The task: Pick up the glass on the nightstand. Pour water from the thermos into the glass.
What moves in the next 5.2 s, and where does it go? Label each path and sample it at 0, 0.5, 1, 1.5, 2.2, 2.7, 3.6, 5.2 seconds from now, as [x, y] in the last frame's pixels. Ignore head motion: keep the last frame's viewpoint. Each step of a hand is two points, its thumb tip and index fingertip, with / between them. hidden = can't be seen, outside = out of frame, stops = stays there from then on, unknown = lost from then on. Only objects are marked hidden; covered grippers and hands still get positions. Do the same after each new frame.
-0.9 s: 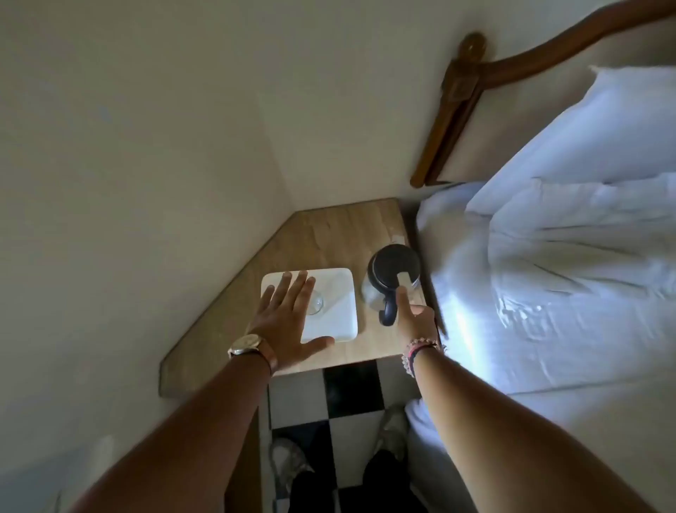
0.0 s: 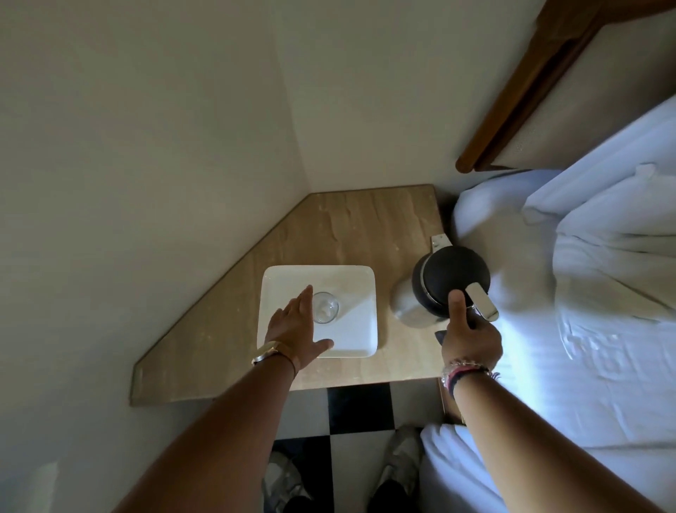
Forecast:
small clear drinking glass: [324, 308] [329, 312] [362, 312] [423, 263] [590, 173] hidden hidden hidden
steel thermos with black lid: [438, 288] [444, 285] [498, 337] hidden hidden hidden hidden hidden
left hand: [335, 343]/[307, 286] [340, 327]/[323, 299] [378, 343]/[361, 283] [465, 327]/[394, 210] [661, 315]/[575, 90] unknown
right hand: [459, 289]/[444, 321] [464, 288]/[451, 319] [539, 330]/[547, 359] unknown

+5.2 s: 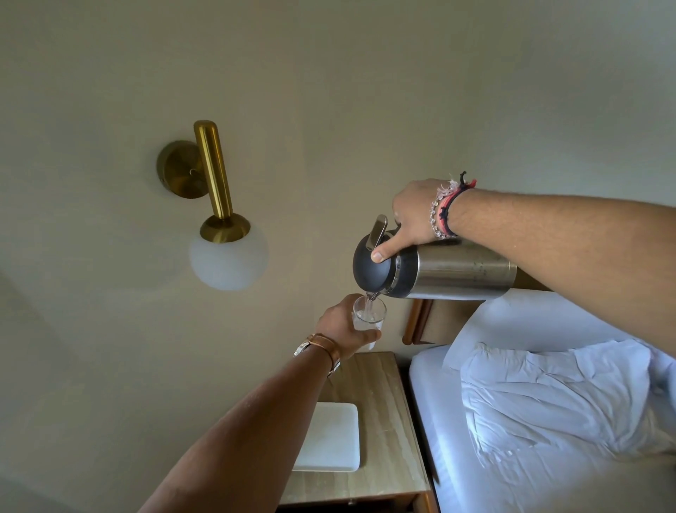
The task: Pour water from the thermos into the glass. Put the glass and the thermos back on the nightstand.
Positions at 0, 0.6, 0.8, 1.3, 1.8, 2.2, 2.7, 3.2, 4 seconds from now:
small clear drinking glass: [369, 317] [368, 316] [368, 315] [365, 307] [361, 305] [355, 321] [337, 390] [321, 420] [321, 425]
steel thermos with black lid: [435, 269] [436, 271] [435, 272] [430, 283] [428, 290] [409, 323] [391, 375] [384, 408] [379, 407]
left hand: [380, 332]/[364, 299] [379, 331]/[364, 297] [381, 329]/[365, 297] [378, 321]/[362, 292] [373, 319]/[358, 291] [368, 336]/[353, 309] [345, 407]/[341, 380] [328, 434]/[323, 409] [327, 439]/[322, 414]
right hand: [365, 249]/[418, 235] [369, 250]/[420, 233] [371, 252]/[421, 231] [381, 249]/[439, 241] [395, 245]/[450, 251] [414, 276]/[439, 317] [401, 367]/[409, 393] [393, 404]/[401, 428] [391, 409]/[390, 431]

